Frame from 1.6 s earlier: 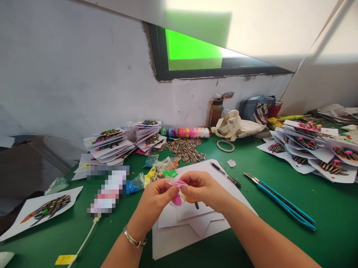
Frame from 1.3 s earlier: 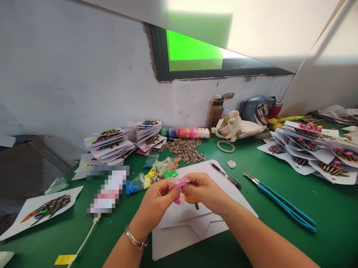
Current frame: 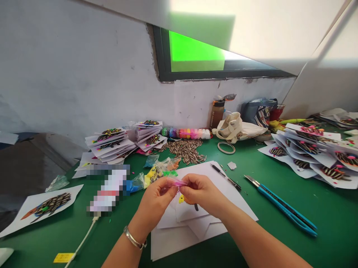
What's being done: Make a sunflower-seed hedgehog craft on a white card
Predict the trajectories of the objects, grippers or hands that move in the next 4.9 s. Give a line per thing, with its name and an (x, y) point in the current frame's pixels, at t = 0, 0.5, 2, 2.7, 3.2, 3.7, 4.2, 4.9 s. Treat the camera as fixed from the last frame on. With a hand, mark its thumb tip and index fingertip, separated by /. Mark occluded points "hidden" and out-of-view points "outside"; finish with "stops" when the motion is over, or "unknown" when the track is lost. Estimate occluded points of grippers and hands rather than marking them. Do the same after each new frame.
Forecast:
left hand: (180, 186)/(181, 187) (178, 184)/(180, 186) (177, 183)/(176, 186) (180, 186)/(181, 192) (175, 182)/(174, 183) (173, 178)/(172, 183) (173, 179)/(172, 183) (172, 179)/(170, 175)
right hand: (178, 189)/(182, 191) (186, 185)/(181, 181) (179, 188)/(183, 187) (178, 192)/(183, 194) (188, 178)/(189, 182) (188, 178)/(191, 177) (180, 187)/(181, 186) (184, 178)/(184, 176)

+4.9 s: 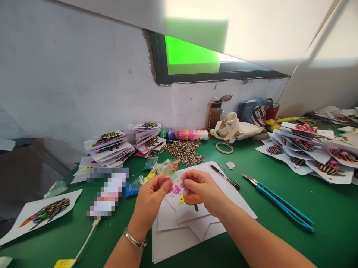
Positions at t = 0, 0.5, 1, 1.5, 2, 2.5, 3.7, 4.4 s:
small clear plastic bag of pink clay: (176, 186) (178, 178) (178, 185) (178, 183) (174, 183) (174, 183) (174, 180) (172, 178)
left hand: (171, 180)/(170, 176) (169, 182)/(166, 175) (176, 187)/(177, 195) (176, 185)/(176, 191) (172, 177)/(174, 182) (173, 180)/(173, 182) (168, 176)/(171, 179) (170, 180)/(163, 176)
right hand: (184, 179)/(183, 177) (189, 176)/(186, 177) (186, 186)/(181, 190) (188, 184)/(178, 188) (187, 183)/(182, 185) (177, 185)/(182, 189) (185, 180)/(189, 178) (185, 178)/(185, 179)

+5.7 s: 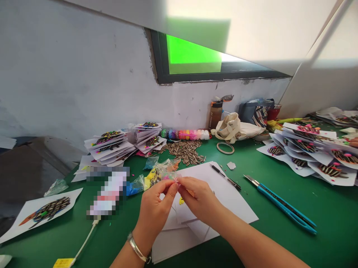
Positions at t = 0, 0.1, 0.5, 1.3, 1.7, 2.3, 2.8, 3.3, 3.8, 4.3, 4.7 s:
small ball of pink clay: hidden hidden hidden hidden hidden hidden hidden (180, 188) (183, 190) (185, 187) (186, 184)
left hand: (175, 184)/(176, 185) (167, 180)/(165, 175) (175, 181)/(178, 182) (177, 182)/(178, 189) (177, 180)/(176, 186) (177, 180)/(174, 186) (174, 178)/(173, 184) (173, 177)/(174, 184) (175, 179)/(173, 186) stops
right hand: (181, 188)/(173, 189) (181, 186)/(174, 188) (183, 188)/(173, 186) (184, 190)/(178, 191) (184, 189)/(180, 191) (185, 194)/(180, 193) (182, 193)/(174, 190) (181, 193)/(175, 190) (183, 195)/(179, 192) (183, 192)/(181, 192) (187, 193)/(186, 188)

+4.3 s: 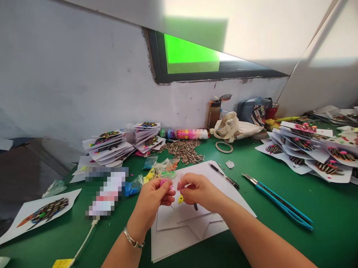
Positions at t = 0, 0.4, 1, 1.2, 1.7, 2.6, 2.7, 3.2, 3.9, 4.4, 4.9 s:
small clear plastic bag of pink clay: (168, 182) (168, 180) (165, 176) (162, 174) (161, 173) stops
small ball of pink clay: (184, 186) (185, 184) hidden hidden hidden hidden hidden (193, 171) hidden hidden hidden
left hand: (175, 179)/(173, 185) (175, 180)/(173, 187) (170, 178)/(168, 183) (164, 174)/(163, 180) (161, 172)/(159, 178) (160, 172)/(157, 178) stops
right hand: (182, 191)/(180, 191) (186, 192)/(184, 187) (187, 181)/(186, 182) (188, 173)/(189, 183) (188, 173)/(191, 180) (192, 168)/(194, 175) (193, 169)/(194, 173) (192, 173)/(190, 173) (188, 176)/(191, 183) (187, 180)/(187, 182) (186, 181)/(183, 181)

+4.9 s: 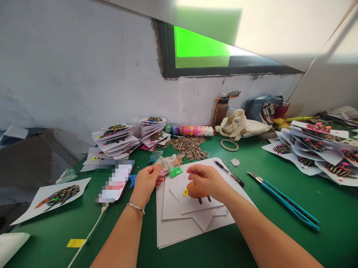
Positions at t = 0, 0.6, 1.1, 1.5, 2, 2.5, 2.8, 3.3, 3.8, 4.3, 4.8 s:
small clear plastic bag of pink clay: (165, 165) (163, 166) (164, 167) (164, 167) (163, 166) (160, 165) (158, 165) (156, 168) stops
left hand: (164, 164)/(162, 172) (164, 164)/(161, 173) (164, 165)/(162, 173) (164, 166)/(162, 173) (164, 165)/(162, 174) (161, 165)/(158, 163) (159, 165)/(148, 157) (156, 167)/(147, 155) (156, 169)/(151, 160) (151, 170)/(151, 162) (152, 166)/(149, 160)
right hand: (192, 175)/(188, 175) (189, 181)/(187, 187) (184, 187)/(183, 195) (186, 189)/(184, 198) (188, 187)/(184, 195) (221, 182)/(215, 184) (221, 189)/(217, 191) (226, 188)/(214, 188) stops

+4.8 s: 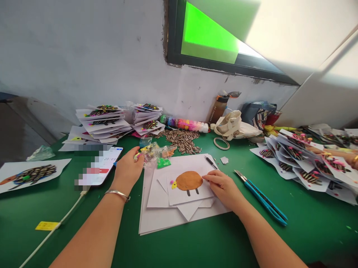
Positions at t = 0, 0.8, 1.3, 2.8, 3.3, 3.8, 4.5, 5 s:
small clear plastic bag of pink clay: (143, 157) (145, 157) hidden (136, 160) stops
left hand: (141, 154)/(139, 148) (142, 155)/(143, 149) (150, 157)/(153, 157) (162, 173)/(167, 176) (155, 165)/(158, 163) (154, 162)/(158, 161) (167, 167)/(169, 166) (166, 173)/(171, 176)
right hand: (211, 183)/(199, 181) (210, 180)/(201, 177) (211, 177)/(205, 175) (186, 182)/(175, 178) (211, 175)/(204, 172) (216, 175)/(205, 171) (200, 172)/(195, 176) (195, 159)/(188, 160)

